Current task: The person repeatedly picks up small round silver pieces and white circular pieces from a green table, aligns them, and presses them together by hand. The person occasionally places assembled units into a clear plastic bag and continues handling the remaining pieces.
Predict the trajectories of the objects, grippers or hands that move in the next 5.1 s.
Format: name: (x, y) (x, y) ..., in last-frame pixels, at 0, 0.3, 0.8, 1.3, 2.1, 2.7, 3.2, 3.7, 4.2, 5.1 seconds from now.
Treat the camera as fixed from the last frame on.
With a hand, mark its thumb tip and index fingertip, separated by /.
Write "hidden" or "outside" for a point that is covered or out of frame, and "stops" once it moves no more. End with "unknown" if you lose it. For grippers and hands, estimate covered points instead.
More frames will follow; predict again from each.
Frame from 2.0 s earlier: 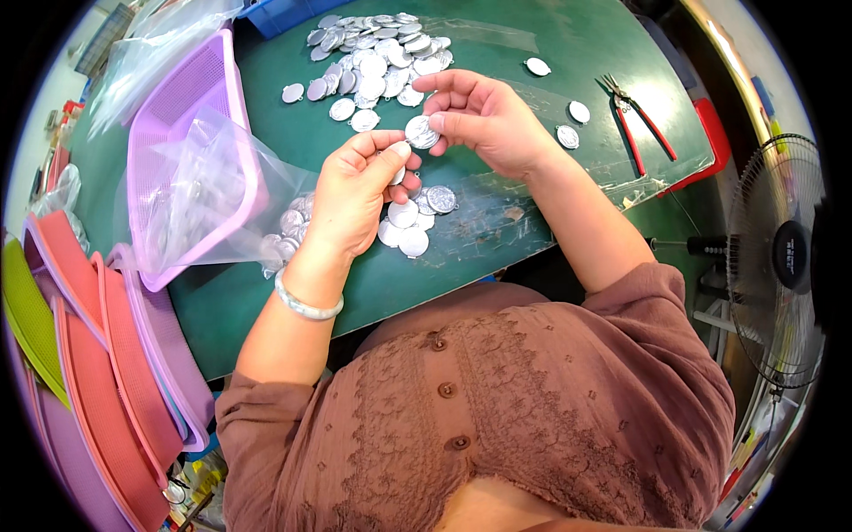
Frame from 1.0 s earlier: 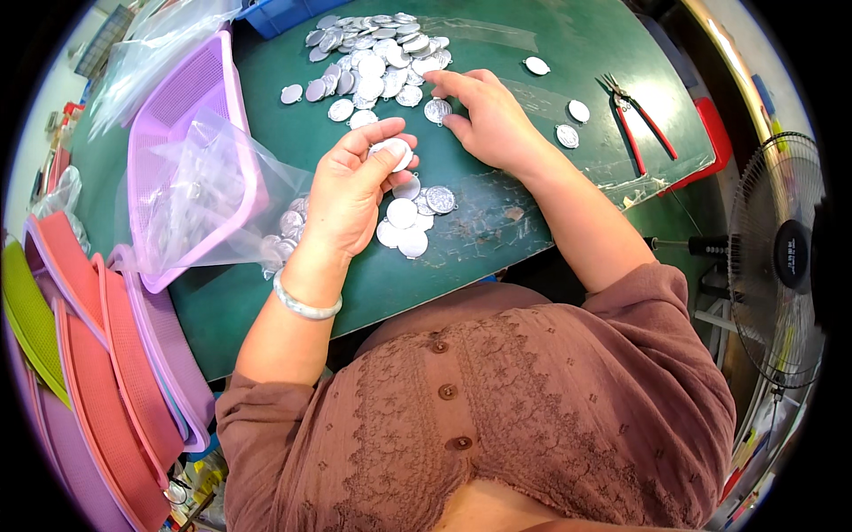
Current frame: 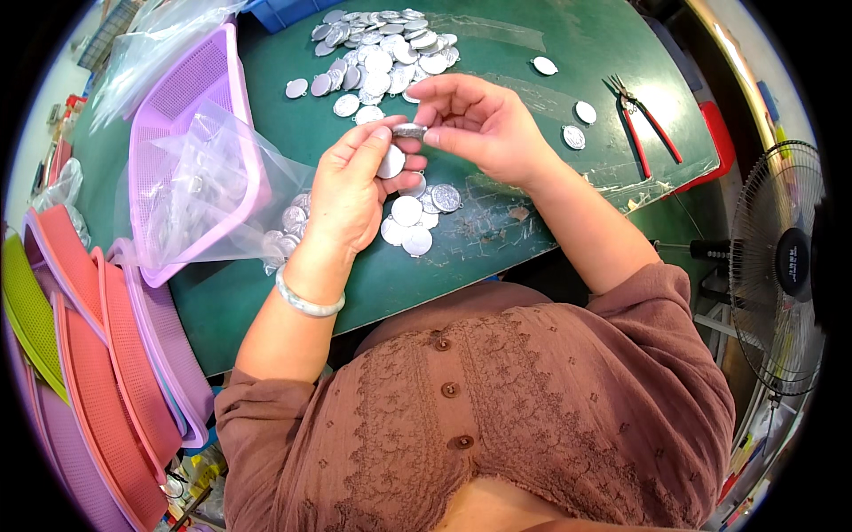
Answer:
round silver medallion: (409, 130) (408, 141) (392, 155) hidden hidden hidden hidden hidden hidden hidden
round silver medallion: (416, 92) (416, 92) (434, 121) (430, 127) (405, 145) (393, 161) stops
left hand: (386, 131)/(403, 122) (378, 126)/(405, 115) (397, 143)/(403, 127) (391, 140)/(398, 127) (364, 120)/(416, 120) (397, 151)/(409, 134) (388, 136)/(411, 132) (375, 123)/(408, 131) (351, 110)/(406, 119) (389, 142)/(404, 123)
right hand: (432, 137)/(410, 98) (447, 111)/(419, 73) (454, 121)/(427, 81) (442, 129)/(425, 66) (434, 82)/(404, 50) (450, 99)/(426, 63) (432, 83)/(414, 57) (426, 100)/(406, 78) (427, 103)/(405, 82) (429, 107)/(404, 88)

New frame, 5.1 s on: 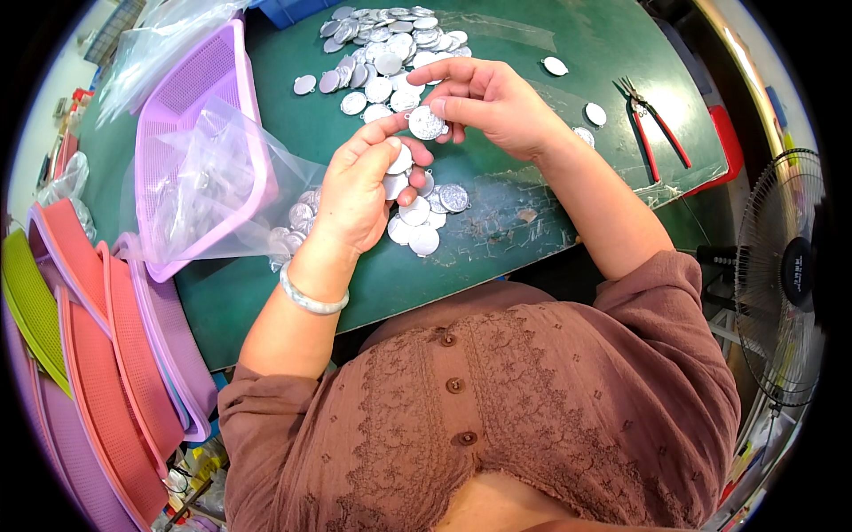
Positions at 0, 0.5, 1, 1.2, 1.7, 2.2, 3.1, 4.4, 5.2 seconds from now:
round silver medallion: (426, 122) (415, 117) (409, 129) (409, 130) (408, 135) (418, 134) hidden hidden hidden
round silver medallion: hidden hidden hidden hidden (462, 93) (461, 92) (435, 121) hidden hidden
left hand: (397, 141)/(412, 122) (397, 129)/(414, 134) (394, 137)/(412, 130) (392, 137)/(410, 132) (404, 140)/(415, 137) (396, 139)/(422, 123) (406, 136)/(411, 134) (399, 130)/(418, 140) (389, 130)/(404, 134)
right hand: (437, 106)/(412, 87) (433, 113)/(413, 74) (451, 81)/(431, 51) (467, 75)/(444, 44) (482, 77)/(457, 45) (464, 101)/(451, 53) (449, 120)/(416, 65) (454, 101)/(428, 58) (440, 107)/(421, 42)

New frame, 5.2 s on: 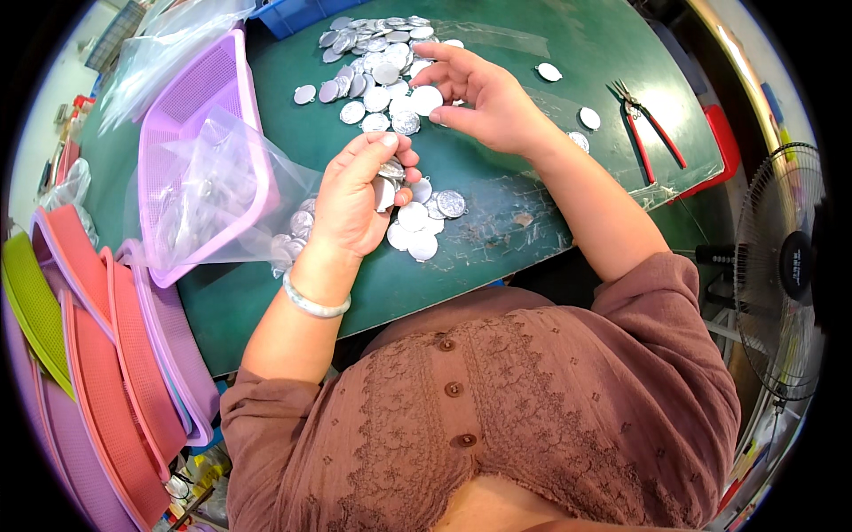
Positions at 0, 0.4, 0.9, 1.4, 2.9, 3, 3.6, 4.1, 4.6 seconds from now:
round silver medallion: (426, 100) (415, 122) (419, 131) (413, 125) hidden hidden hidden hidden hidden
round silver medallion: hidden hidden hidden hidden (419, 136) (419, 139) (400, 145) (396, 154) hidden
right hand: (436, 115)/(417, 51) (429, 135)/(406, 55) (421, 122)/(401, 73) (426, 127)/(408, 68) (429, 126)/(400, 90) (428, 128)/(399, 91) (428, 138)/(396, 93) (474, 131)/(434, 98) (462, 142)/(426, 99)

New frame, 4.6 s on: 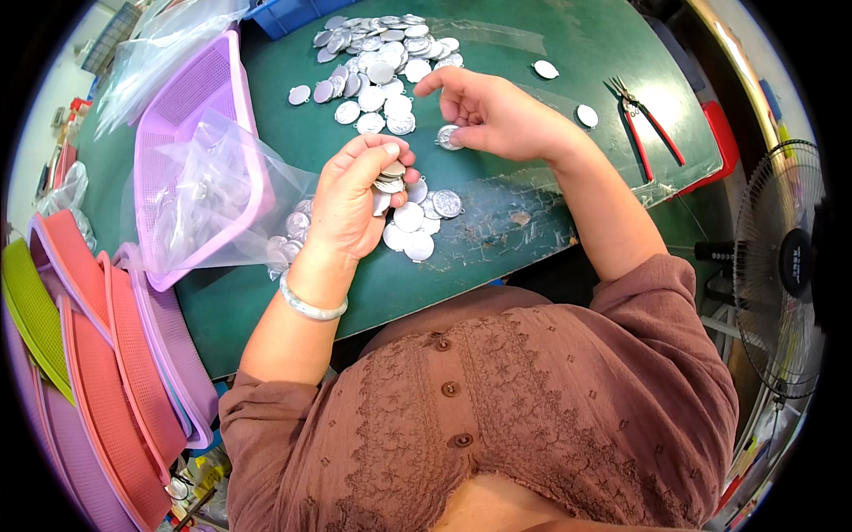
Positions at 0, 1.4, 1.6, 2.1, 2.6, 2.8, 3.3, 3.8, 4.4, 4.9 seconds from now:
round silver medallion: (450, 137) (393, 145) (394, 149) (390, 151) hidden hidden hidden hidden hidden hidden
round silver medallion: hidden (454, 94) (454, 96) (447, 109) (444, 105) (423, 116) (404, 122) (403, 135) (408, 139) (409, 140)
right hand: (459, 141)/(422, 98) (469, 101)/(446, 68) (470, 101)/(445, 68) (462, 113)/(432, 80) (450, 97)/(430, 68) (436, 108)/(415, 76) (423, 120)/(401, 79) (426, 125)/(397, 83) (416, 130)/(394, 96) (421, 144)/(395, 102)

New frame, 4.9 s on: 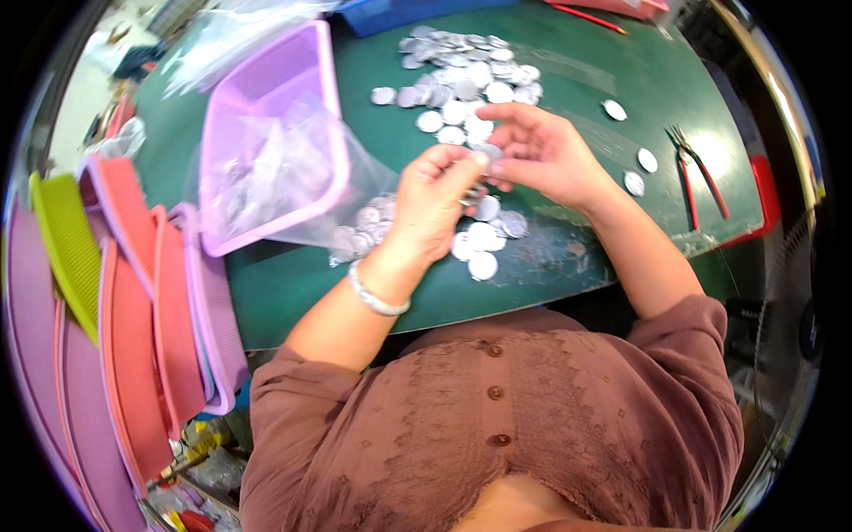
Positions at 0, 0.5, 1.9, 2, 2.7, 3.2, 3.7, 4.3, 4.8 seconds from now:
clear plastic bag: (270, 180) (270, 180) (272, 170) (263, 169) (251, 160) stops
small cluster of silver medallions: (486, 235) (486, 235) (486, 235) (486, 235) (486, 235) (495, 230) (475, 255) stops
round silver medallion: hidden hidden hidden hidden hidden (460, 138) (475, 148) (482, 141) (473, 159)
left hand: (480, 155)/(481, 163) (469, 153)/(469, 155) (235, 182)/(236, 183) (207, 164)/(210, 167) (436, 202)/(448, 175) (511, 259)/(526, 221) (488, 203)/(494, 178) (467, 159)/(478, 140) (463, 160)/(482, 142)
right hand: (498, 163)/(479, 120) (513, 131)/(494, 108) (512, 121)/(498, 104) (511, 120)/(497, 102) (474, 106)/(451, 82) (480, 146)/(459, 130) (483, 153)/(460, 119) (489, 145)/(476, 97) (525, 114)/(502, 95)

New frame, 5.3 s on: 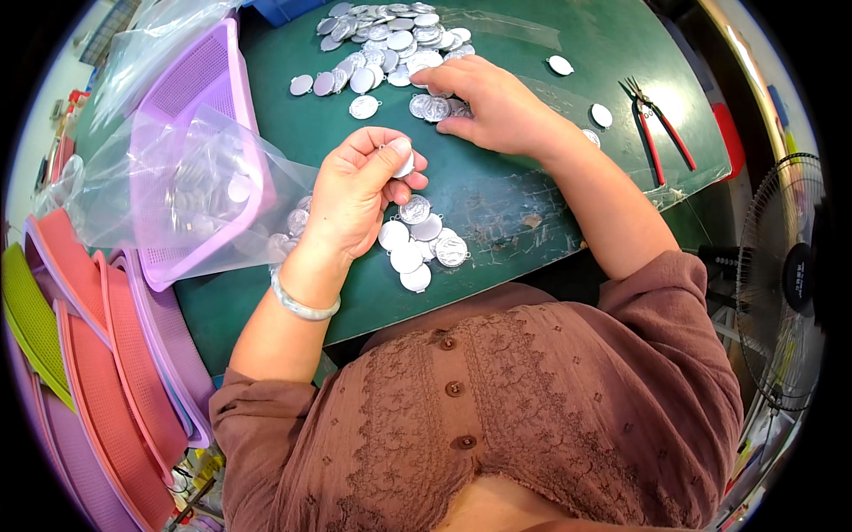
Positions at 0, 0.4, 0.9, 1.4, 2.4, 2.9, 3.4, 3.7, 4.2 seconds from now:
round silver medallion: (401, 161) (401, 169) (398, 163) (397, 153) (386, 164) (393, 166) (391, 164) (388, 178) (389, 179)
round silver medallion: (435, 109) (423, 130) (410, 128) (412, 138) (385, 160) (390, 164) (389, 164) (387, 176) (388, 179)
round silver medallion: (421, 105) (421, 105) (421, 105) (421, 105) (419, 127) (417, 118) (403, 129) (395, 142) (392, 146)
left hand: (399, 144)/(408, 139) (399, 140)/(408, 137) (390, 135)/(405, 129) (374, 127)/(413, 118) (383, 140)/(397, 130) (390, 140)/(404, 132) (373, 127)/(405, 127) (392, 136)/(401, 141) (394, 139)/(400, 144)
right hand: (449, 117)/(418, 78) (443, 139)/(392, 90) (428, 123)/(402, 67) (438, 95)/(414, 70) (433, 129)/(399, 95) (426, 121)/(403, 66) (448, 92)/(418, 57) (459, 102)/(442, 70) (450, 113)/(418, 67)

